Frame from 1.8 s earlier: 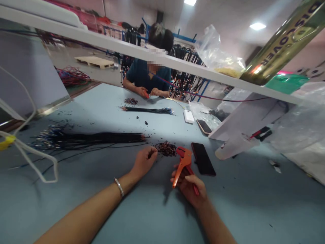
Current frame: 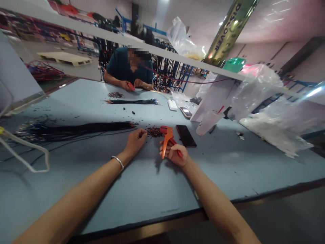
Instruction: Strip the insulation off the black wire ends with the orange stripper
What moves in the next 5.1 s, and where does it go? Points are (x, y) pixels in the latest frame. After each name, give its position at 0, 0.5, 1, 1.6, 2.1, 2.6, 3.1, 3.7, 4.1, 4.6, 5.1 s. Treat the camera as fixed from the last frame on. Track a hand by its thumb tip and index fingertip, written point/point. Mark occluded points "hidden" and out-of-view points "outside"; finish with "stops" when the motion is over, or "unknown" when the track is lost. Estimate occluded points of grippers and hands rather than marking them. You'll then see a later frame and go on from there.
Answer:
orange and red wire stripper: (169, 136) (169, 136) (166, 137) (164, 139) (164, 142) (165, 142) (165, 144) stops
thin black wire: hidden (146, 132) (146, 133) (149, 133) (150, 134) (151, 135) stops
left hand: (146, 134)/(147, 135) (146, 133)/(147, 135) (147, 133)/(148, 134) (149, 134)/(150, 135) (151, 136)/(151, 137) (151, 137)/(152, 138) (151, 135)/(152, 137) (152, 136)/(153, 138) stops
right hand: (172, 149)/(165, 144) (171, 148)/(163, 143) (170, 154)/(160, 146) (167, 159)/(158, 150) (166, 160)/(159, 151) (167, 162)/(160, 154) (167, 162)/(161, 154) (167, 163)/(160, 155) (166, 163)/(160, 155) (166, 165)/(162, 161) (165, 166)/(162, 163)

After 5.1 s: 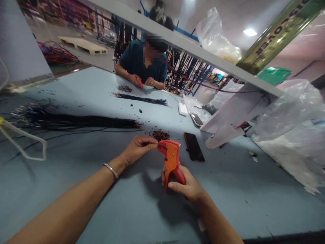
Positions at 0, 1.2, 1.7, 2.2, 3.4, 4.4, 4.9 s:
right hand: (169, 185)/(165, 178) (168, 177)/(166, 172) (170, 179)/(165, 170) (170, 180)/(164, 170) (169, 179)/(164, 169) (169, 180)/(164, 171) (168, 181)/(164, 174)

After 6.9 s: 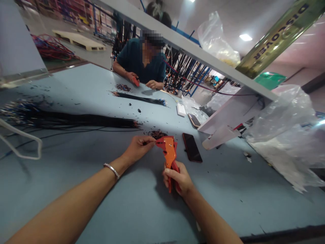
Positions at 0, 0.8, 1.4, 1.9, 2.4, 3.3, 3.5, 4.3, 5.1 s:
left hand: (156, 143)/(157, 145) (153, 139)/(150, 143) (152, 140)/(151, 143) (152, 140)/(150, 143) (152, 140)/(150, 144) (152, 141)/(151, 144) (151, 141)/(151, 144) (152, 140)/(150, 143) (155, 142)/(151, 147)
right hand: (165, 170)/(167, 172) (169, 169)/(163, 162) (169, 168)/(164, 162) (169, 167)/(164, 161) (170, 168)/(164, 161) (170, 167)/(164, 161) (169, 167)/(164, 161) (165, 171)/(162, 164) (166, 172)/(165, 168)

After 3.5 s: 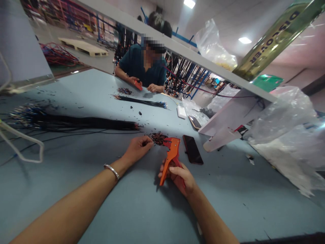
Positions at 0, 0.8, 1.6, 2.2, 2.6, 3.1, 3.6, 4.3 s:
orange and red wire stripper: (173, 153) (170, 154) (170, 155) (168, 152) (160, 151) stops
left hand: (152, 143)/(152, 146) (153, 142)/(151, 145) (155, 144)/(152, 148) (156, 146)/(153, 150) (161, 148)/(161, 149) stops
right hand: (170, 168)/(165, 163) (166, 172)/(163, 166) (167, 174)/(166, 169) (165, 170)/(167, 168) (163, 167)/(164, 156) (167, 164)/(166, 148) (167, 163)/(165, 148) (166, 161)/(166, 154)

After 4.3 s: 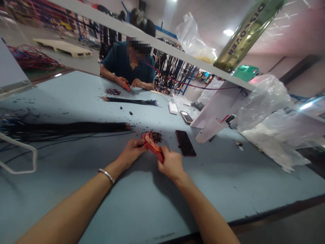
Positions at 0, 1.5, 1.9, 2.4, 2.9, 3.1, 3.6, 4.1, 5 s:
orange and red wire stripper: (154, 147) (167, 142) (164, 149) (163, 150) (162, 151) stops
thin black wire: (143, 144) (146, 141) stops
left hand: (153, 146)/(154, 146) (148, 142)/(147, 147) (147, 141)/(147, 145) (146, 142)/(148, 142) stops
right hand: (160, 158)/(160, 151) (164, 154)/(159, 148) (164, 165)/(157, 159) (164, 168)/(156, 161) (162, 170)/(155, 163) (162, 169)/(155, 163) (160, 167)/(157, 165) stops

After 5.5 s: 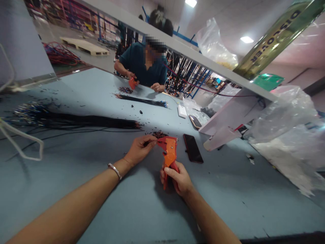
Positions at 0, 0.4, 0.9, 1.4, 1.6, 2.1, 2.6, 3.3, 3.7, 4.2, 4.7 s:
orange and red wire stripper: (170, 155) (170, 154) (171, 154) (172, 154) (172, 154) (178, 151) (173, 150) (174, 148) (162, 150) stops
thin black wire: (156, 141) (155, 141) (156, 141) (156, 141) (156, 141) (151, 137) (153, 138) (154, 140) (150, 142) (148, 145) (151, 145)
left hand: (156, 142)/(157, 144) (156, 141)/(156, 145) (156, 142)/(157, 146) (157, 142)/(157, 146) (157, 141)/(157, 146) (151, 137)/(151, 141) (153, 139)/(154, 142) (155, 141)/(155, 144) (160, 143)/(161, 142) (161, 148)/(163, 147) (162, 147)/(163, 148)
right hand: (165, 169)/(164, 168) (165, 166)/(165, 169) (165, 166)/(166, 170) (167, 164)/(167, 170) (167, 164)/(168, 169) (175, 158)/(172, 160) (169, 167)/(164, 160) (169, 161)/(170, 158) (165, 161)/(166, 150) (165, 159)/(166, 148) (165, 158)/(166, 151)

